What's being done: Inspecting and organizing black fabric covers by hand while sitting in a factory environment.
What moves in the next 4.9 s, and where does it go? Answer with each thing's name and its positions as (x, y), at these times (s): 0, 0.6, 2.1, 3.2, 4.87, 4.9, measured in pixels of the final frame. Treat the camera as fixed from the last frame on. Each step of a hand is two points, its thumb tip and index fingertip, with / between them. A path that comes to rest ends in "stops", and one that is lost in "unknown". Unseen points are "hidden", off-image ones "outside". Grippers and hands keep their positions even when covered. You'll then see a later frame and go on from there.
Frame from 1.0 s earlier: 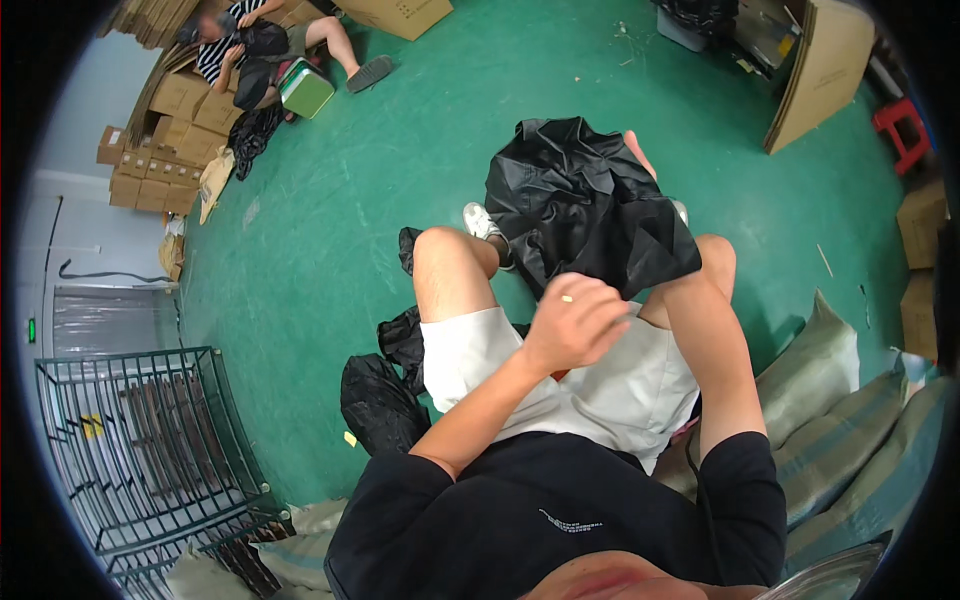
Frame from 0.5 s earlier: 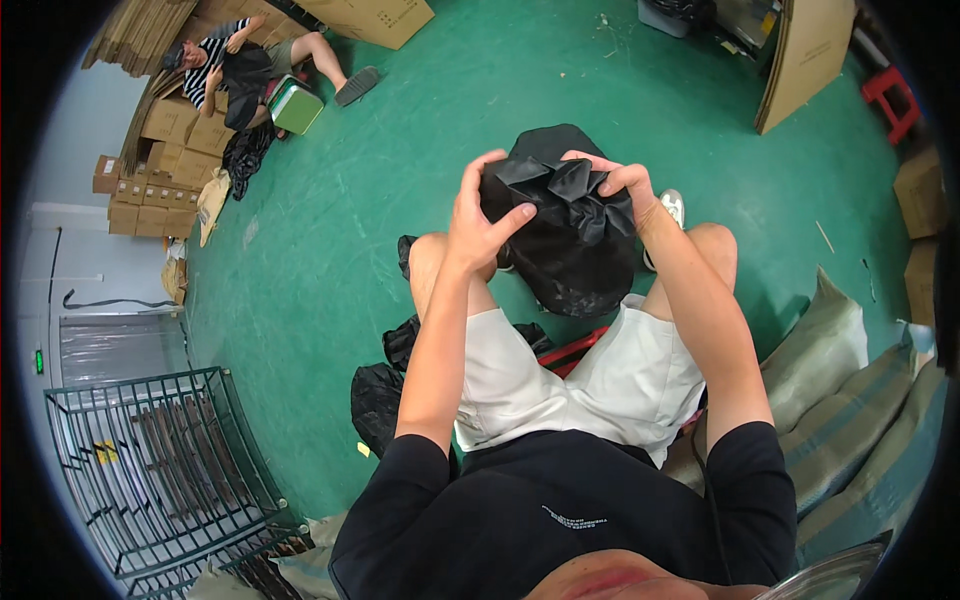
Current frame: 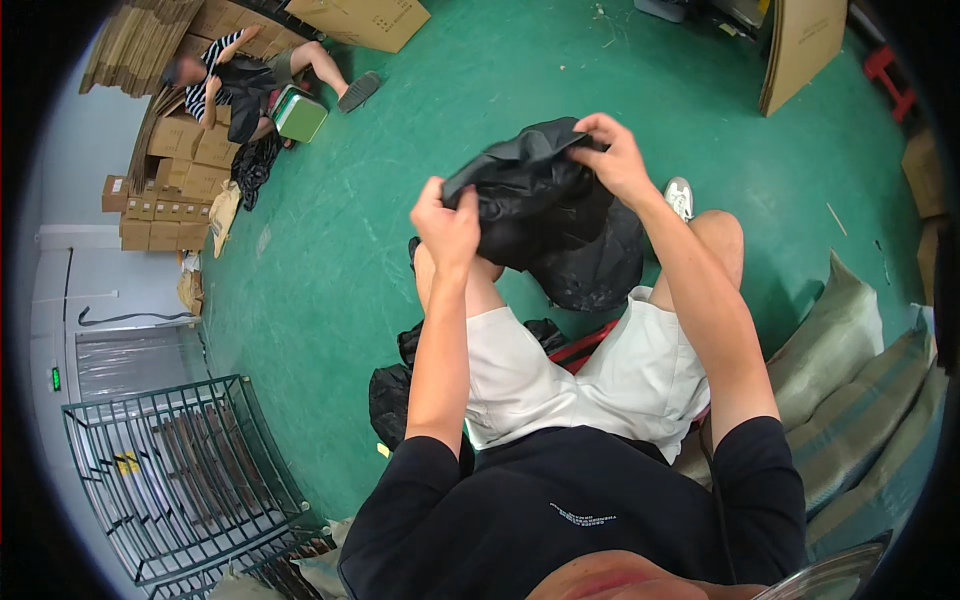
black fabric cover: (528, 192) (552, 179) (453, 174) (563, 214) (541, 190) (537, 188)
left hand: (468, 182)/(457, 195) (533, 201)/(516, 195) (405, 170)/(435, 141) (508, 219)/(552, 180) (431, 199)/(447, 175) (421, 196)/(440, 170)
right hand: (569, 149)/(574, 136) (580, 158)/(578, 141) (513, 251)/(520, 231) (607, 164)/(567, 180) (640, 153)/(596, 141) (644, 149)/(600, 132)

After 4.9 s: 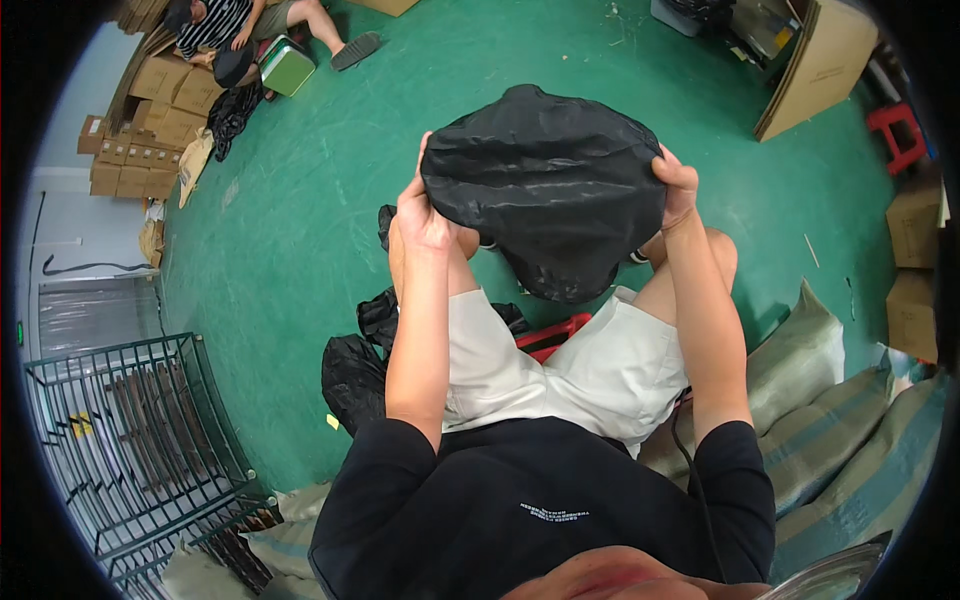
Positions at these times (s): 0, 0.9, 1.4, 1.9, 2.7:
black fabric cover: (540, 174) (555, 173) (552, 168) (543, 92) (556, 169)
left hand: (415, 163)/(440, 140) (442, 176)/(460, 157) (470, 183)/(440, 165) (485, 69)/(456, 49) (501, 173)/(482, 175)
right hand: (656, 156)/(614, 131) (651, 143)/(620, 121) (636, 143)/(615, 125) (612, 55)/(600, 54) (614, 182)/(623, 190)

